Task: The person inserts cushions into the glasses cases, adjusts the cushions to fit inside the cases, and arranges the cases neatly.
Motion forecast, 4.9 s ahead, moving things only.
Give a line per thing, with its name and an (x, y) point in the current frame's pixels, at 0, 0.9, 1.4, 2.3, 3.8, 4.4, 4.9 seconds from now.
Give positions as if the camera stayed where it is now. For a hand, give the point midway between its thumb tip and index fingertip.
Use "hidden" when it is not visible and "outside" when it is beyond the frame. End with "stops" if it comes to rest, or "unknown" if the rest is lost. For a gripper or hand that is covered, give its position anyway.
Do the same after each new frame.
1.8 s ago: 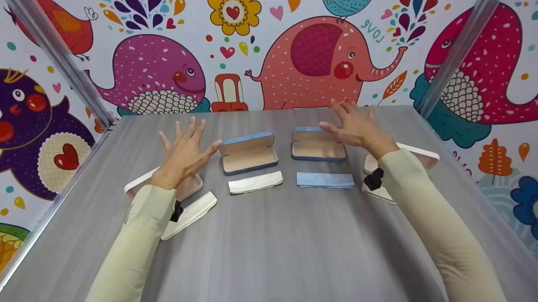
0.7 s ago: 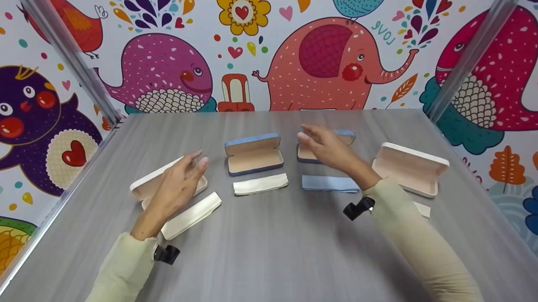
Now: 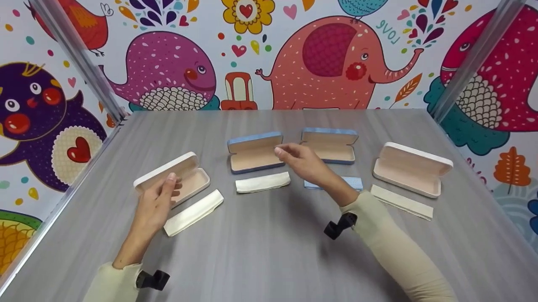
folded cream cloth: (194, 212) (194, 212) (194, 212) (194, 215) (178, 192) stops
left hand: (176, 182) (159, 220) (164, 226) (168, 229) (154, 204) stops
right hand: (275, 154) (234, 181) (220, 190) (216, 202) (203, 180) stops

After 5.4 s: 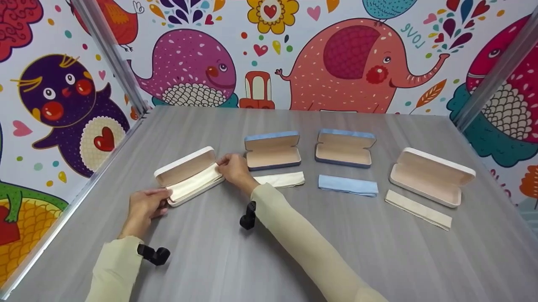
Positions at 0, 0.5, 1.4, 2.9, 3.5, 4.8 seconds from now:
left hand: (173, 197) (167, 196) (157, 181) (164, 185) (167, 187) (169, 194)
right hand: (218, 171) (218, 170) (211, 155) (213, 163) (214, 165) (217, 170)

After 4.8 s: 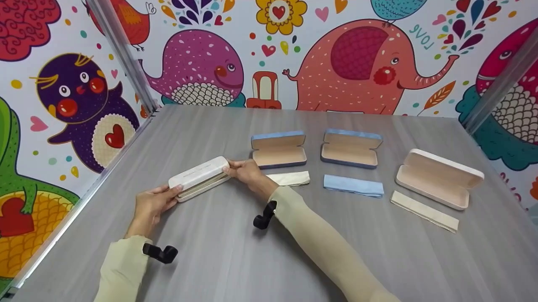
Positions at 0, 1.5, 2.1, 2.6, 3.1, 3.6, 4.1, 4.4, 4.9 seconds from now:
left hand: (177, 190) (178, 195) (168, 190) (184, 179) (210, 171) (236, 165) (257, 168) (258, 171) (260, 179)
right hand: (223, 168) (225, 174) (224, 169) (237, 170) (263, 167) (283, 161) (297, 161) (300, 163) (303, 171)

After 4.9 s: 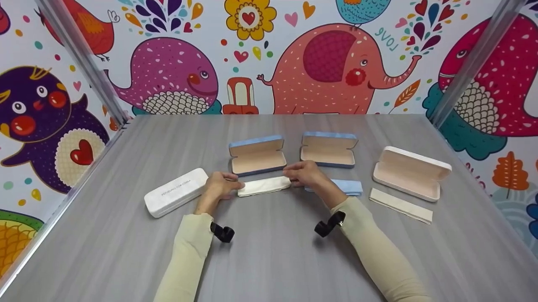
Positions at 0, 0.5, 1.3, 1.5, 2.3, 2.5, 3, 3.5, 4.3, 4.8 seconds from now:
folded cream cloth: (264, 186) (263, 186) (263, 185) (263, 183) (262, 177) (263, 176) (262, 166) (260, 163) stops
left hand: (241, 187) (241, 193) (244, 188) (244, 188) (239, 181) (239, 179) (236, 170) stops
right hand: (283, 175) (284, 180) (285, 185) (286, 184) (283, 175) (283, 173) (283, 163) (282, 160) stops

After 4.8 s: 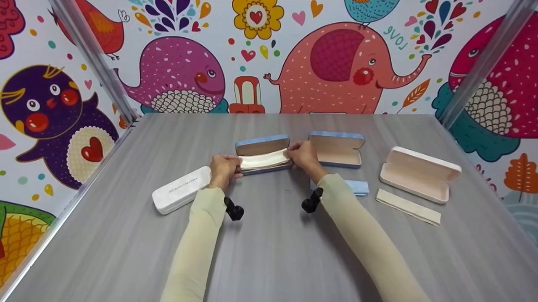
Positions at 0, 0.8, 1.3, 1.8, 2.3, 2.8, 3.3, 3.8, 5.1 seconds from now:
left hand: (240, 165) (241, 166) (237, 162) (233, 149) (237, 147) (238, 148) (239, 151) (243, 156) (242, 163)
right hand: (286, 156) (286, 158) (288, 155) (293, 136) (286, 139) (286, 144) (284, 145) (284, 149) (287, 156)

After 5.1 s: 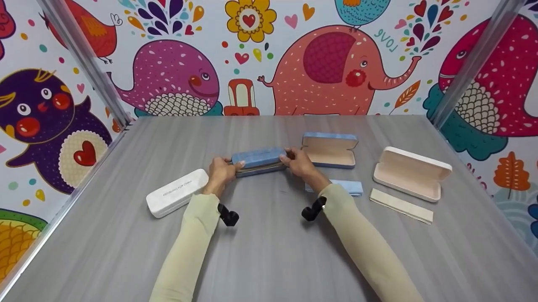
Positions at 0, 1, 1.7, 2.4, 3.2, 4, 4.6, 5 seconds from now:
left hand: (237, 165) (238, 169) (235, 165) (256, 165) (291, 183) (308, 183) stops
right hand: (282, 158) (282, 159) (281, 158) (303, 165) (341, 173) (360, 178) (356, 185) (354, 186)

